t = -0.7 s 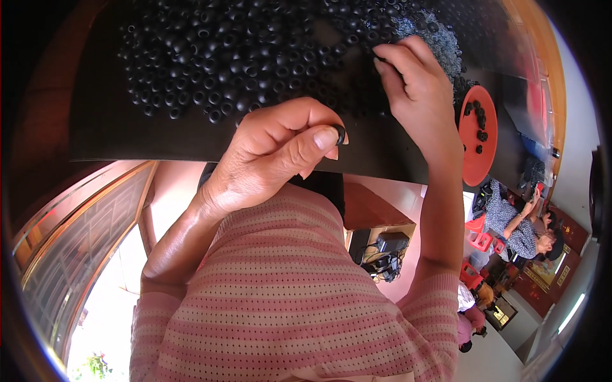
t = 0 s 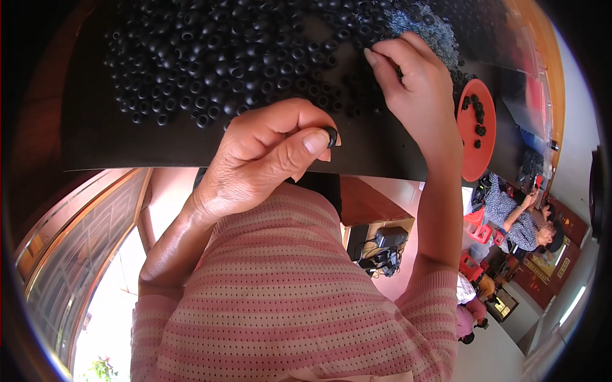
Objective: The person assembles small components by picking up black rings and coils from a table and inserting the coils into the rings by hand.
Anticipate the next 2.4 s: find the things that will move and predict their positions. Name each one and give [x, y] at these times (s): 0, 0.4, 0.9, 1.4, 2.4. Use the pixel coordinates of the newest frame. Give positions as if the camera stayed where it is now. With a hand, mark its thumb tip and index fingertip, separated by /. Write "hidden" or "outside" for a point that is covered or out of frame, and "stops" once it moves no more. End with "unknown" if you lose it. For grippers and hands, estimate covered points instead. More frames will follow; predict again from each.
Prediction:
small dark coil: hidden hidden hidden [365, 64] [345, 87]
right hand: [377, 56]/[381, 54] [359, 57]/[362, 52] [368, 64]/[366, 57] [366, 71]/[374, 67] [347, 94]/[351, 85]

